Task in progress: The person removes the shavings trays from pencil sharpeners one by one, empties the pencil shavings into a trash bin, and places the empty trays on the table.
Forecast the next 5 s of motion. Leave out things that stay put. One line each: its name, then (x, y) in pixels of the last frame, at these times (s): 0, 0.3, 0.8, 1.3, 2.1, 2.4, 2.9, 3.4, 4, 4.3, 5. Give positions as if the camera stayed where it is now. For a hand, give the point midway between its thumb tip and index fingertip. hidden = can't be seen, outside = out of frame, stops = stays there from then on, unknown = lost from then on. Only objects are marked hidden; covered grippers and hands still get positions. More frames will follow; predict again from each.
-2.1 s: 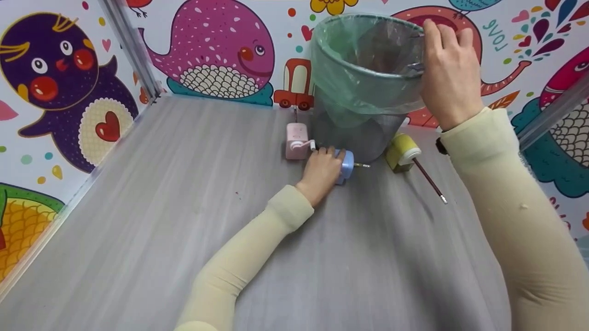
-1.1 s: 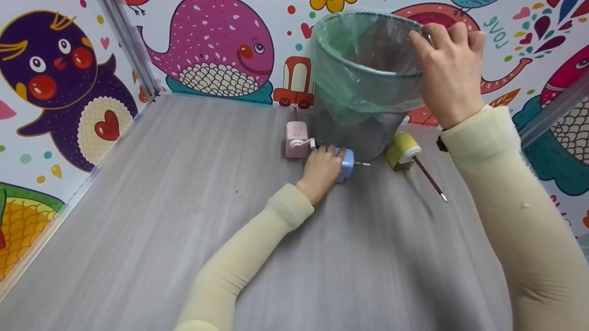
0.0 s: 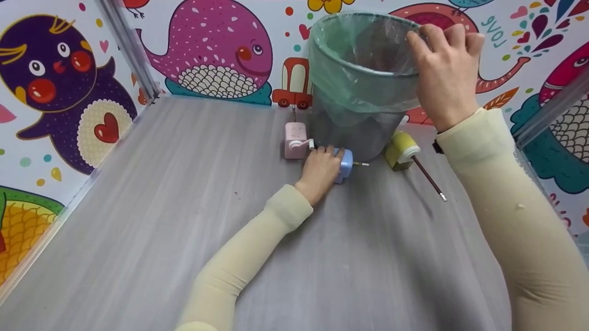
clear gray shavings tray: (412, 53) (413, 54) (419, 54) (416, 54) (425, 53) (430, 56) (427, 61) (429, 89) (400, 152) (389, 169) (376, 176)
right hand: (415, 45) (416, 44) (421, 44) (420, 47) (430, 53) (430, 54) (427, 60) (425, 92) (400, 158) (393, 177) (378, 191)

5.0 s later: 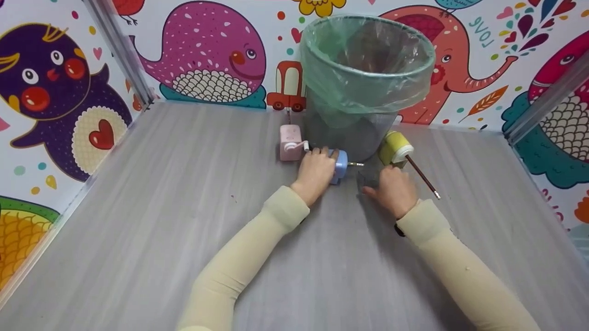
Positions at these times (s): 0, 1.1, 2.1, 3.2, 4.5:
left hand: (335, 165) (336, 166) (335, 166) (335, 165) (368, 170)
right hand: (373, 191) (367, 189) (366, 187) (370, 183) (401, 155)

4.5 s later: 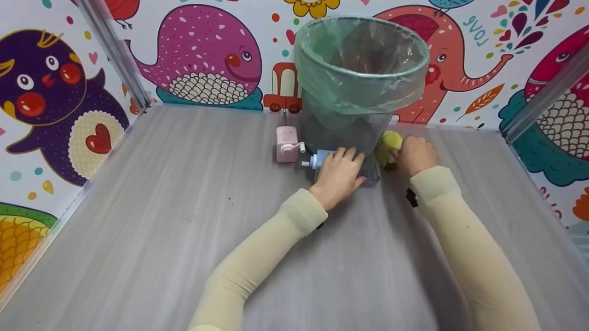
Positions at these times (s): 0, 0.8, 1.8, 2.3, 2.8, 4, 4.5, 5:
yellow pencil sharpener with red pencil: (391, 149) (396, 155) (392, 163) (374, 176) (346, 188) (327, 188) stops
left hand: (364, 170) (366, 172) (368, 163) (362, 151) (350, 148) (328, 162) (328, 171) (330, 186)
right hand: (397, 155) (404, 162) (400, 165) (377, 175) (349, 189) (329, 187) stops

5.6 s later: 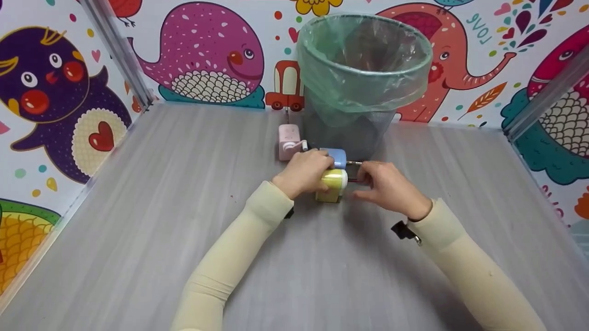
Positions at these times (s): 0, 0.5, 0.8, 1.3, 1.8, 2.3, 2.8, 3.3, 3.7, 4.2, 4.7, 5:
right hand: (355, 194) (346, 210) (338, 200) (337, 200) (336, 199) (337, 200) stops

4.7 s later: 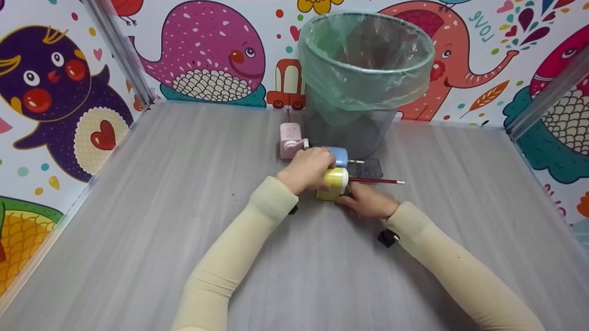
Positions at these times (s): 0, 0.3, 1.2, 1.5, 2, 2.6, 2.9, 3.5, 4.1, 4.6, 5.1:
clear yellow shavings tray: (340, 195) (340, 194) (342, 195) (342, 194) (343, 194) (344, 194) (350, 193) (358, 195) (358, 200) (365, 195) (363, 173)
right hand: (337, 200) (338, 202) (341, 200) (341, 202) (342, 204) (345, 201) (353, 199) (362, 199) (363, 204) (369, 204) (368, 184)

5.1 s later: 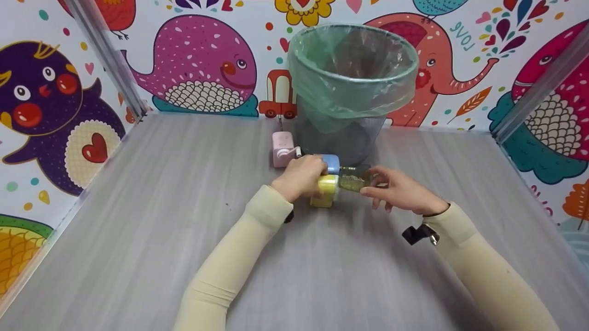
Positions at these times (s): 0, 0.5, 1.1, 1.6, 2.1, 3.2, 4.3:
clear yellow shavings tray: (354, 179) (357, 165) (365, 138) (373, 93) (387, 69) (390, 56) (382, 58)
right hand: (360, 190) (362, 168) (371, 141) (384, 99) (397, 70) (389, 57) (380, 60)

